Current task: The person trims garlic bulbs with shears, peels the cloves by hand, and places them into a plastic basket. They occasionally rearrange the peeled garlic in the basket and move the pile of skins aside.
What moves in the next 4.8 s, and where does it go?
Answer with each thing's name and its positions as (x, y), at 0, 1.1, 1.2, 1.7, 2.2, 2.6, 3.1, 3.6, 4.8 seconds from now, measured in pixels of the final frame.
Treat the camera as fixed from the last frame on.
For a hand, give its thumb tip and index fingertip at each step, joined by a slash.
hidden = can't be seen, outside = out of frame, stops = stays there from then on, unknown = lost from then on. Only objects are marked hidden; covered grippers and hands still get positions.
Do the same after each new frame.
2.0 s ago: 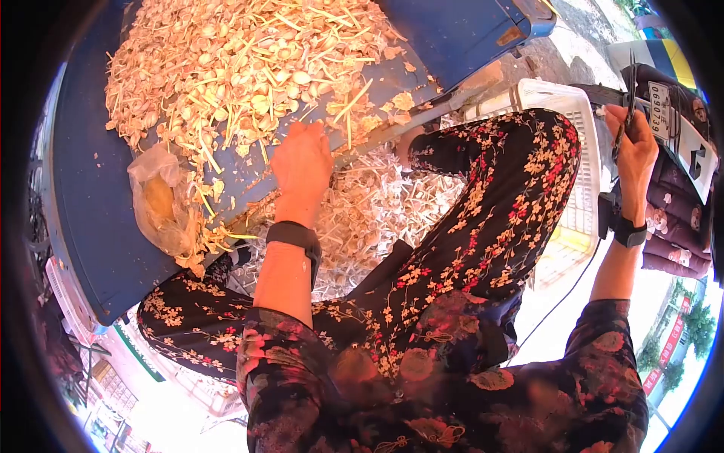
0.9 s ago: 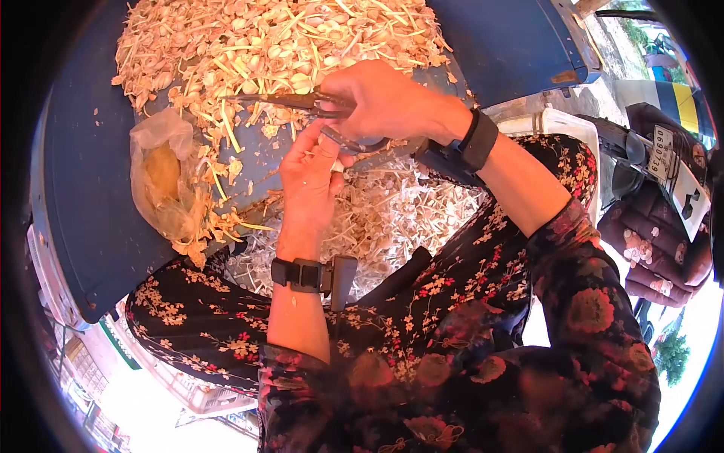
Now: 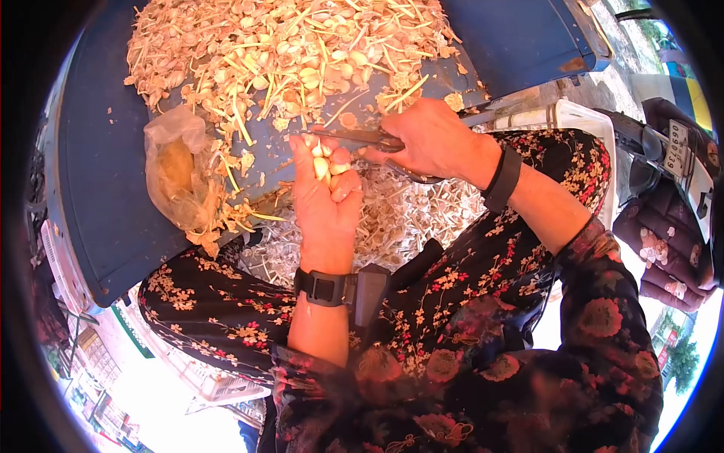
dark metal shears: (364, 137) (367, 128) (354, 130) (460, 39) (410, 61) (408, 41) (386, 82) (411, 38) (396, 103)
clear plastic bag with a yellow lump: (181, 170) (181, 170) (181, 170) (179, 141) (178, 165) stops
left hand: (287, 141)/(314, 133) (128, 349)/(125, 330) (139, 227)/(144, 208) (180, 143)/(181, 150) (328, 93)/(322, 83) (386, 87)/(375, 82) (372, 78)/(377, 86) (367, 88)/(378, 101) (340, 88)/(334, 79)
right hand: (372, 159)/(405, 139) (352, 160)/(378, 152) (345, 170)/(375, 157) (443, 57)/(462, 61) (421, 81)/(431, 79) (422, 66)/(432, 64) (409, 106)/(419, 93) (421, 56)/(434, 56) (398, 132)/(426, 116)

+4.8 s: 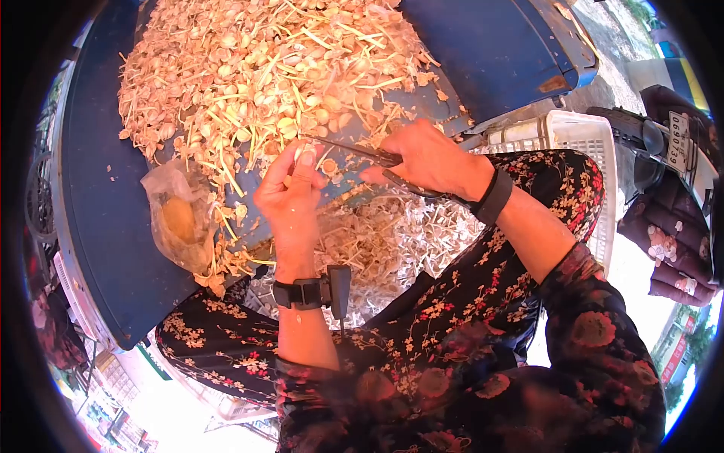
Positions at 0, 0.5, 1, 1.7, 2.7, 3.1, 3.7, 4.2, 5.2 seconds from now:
dark metal shears: (368, 153) (309, 92) (296, 99) (292, 109) (286, 109) (295, 113) (297, 123) (287, 151) (293, 187)
handful of peeled garlic cloves: (303, 156) (298, 206) (308, 180) (321, 170) (281, 202) (308, 196) (291, 219) (304, 210) (262, 223)
left hand: (309, 151)/(304, 138) (280, 180)/(291, 172) (290, 159)/(306, 150) (293, 141)/(311, 136) (256, 184)/(272, 179) (282, 159)/(304, 164) (275, 183)/(292, 166) (287, 175)/(298, 178) (242, 200)/(252, 198)
right hand: (371, 184)/(400, 162) (331, 104)/(336, 96) (314, 117)/(322, 106) (305, 137)/(318, 125) (307, 122)/(308, 106) (293, 151)/(303, 139) (302, 163)/(309, 151) (315, 168)/(317, 152) (311, 213)/(326, 174)

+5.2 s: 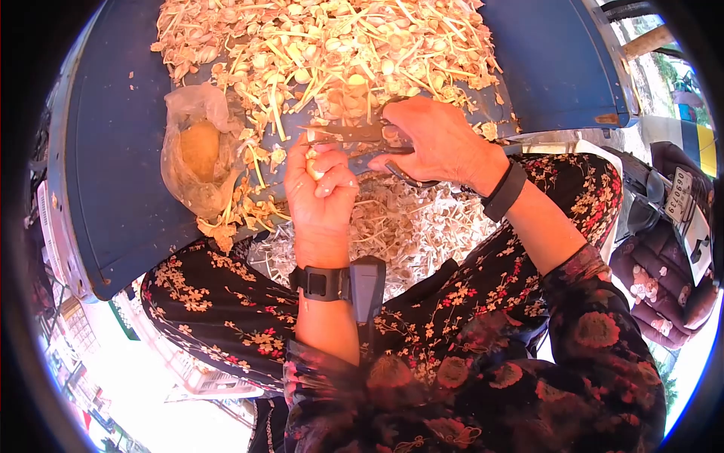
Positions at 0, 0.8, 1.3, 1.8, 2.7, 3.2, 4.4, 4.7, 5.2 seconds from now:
dark metal shears: (364, 134) (360, 135) (334, 70) (374, 87) (346, 107) (439, 77) (366, 70) (311, 92) (318, 108)
handful of peeled garlic cloves: (315, 165) (316, 165) (317, 165) (357, 181) (334, 168) (378, 191) (297, 159) (271, 165) (240, 166)
left hand: (298, 136)/(312, 136) (296, 137)/(309, 138) (294, 143)/(313, 129) (360, 141)/(369, 146) (357, 148)/(364, 148) (390, 155)/(393, 154) (305, 121)/(308, 138) (260, 128)/(273, 139) (221, 125)/(241, 130)
right hand: (379, 165)/(403, 130) (377, 157)/(407, 138) (361, 85)/(363, 74) (371, 127)/(376, 120) (361, 139)/(373, 123) (414, 103)/(413, 111) (389, 107)/(399, 101) (327, 114)/(339, 105) (346, 124)/(345, 109)

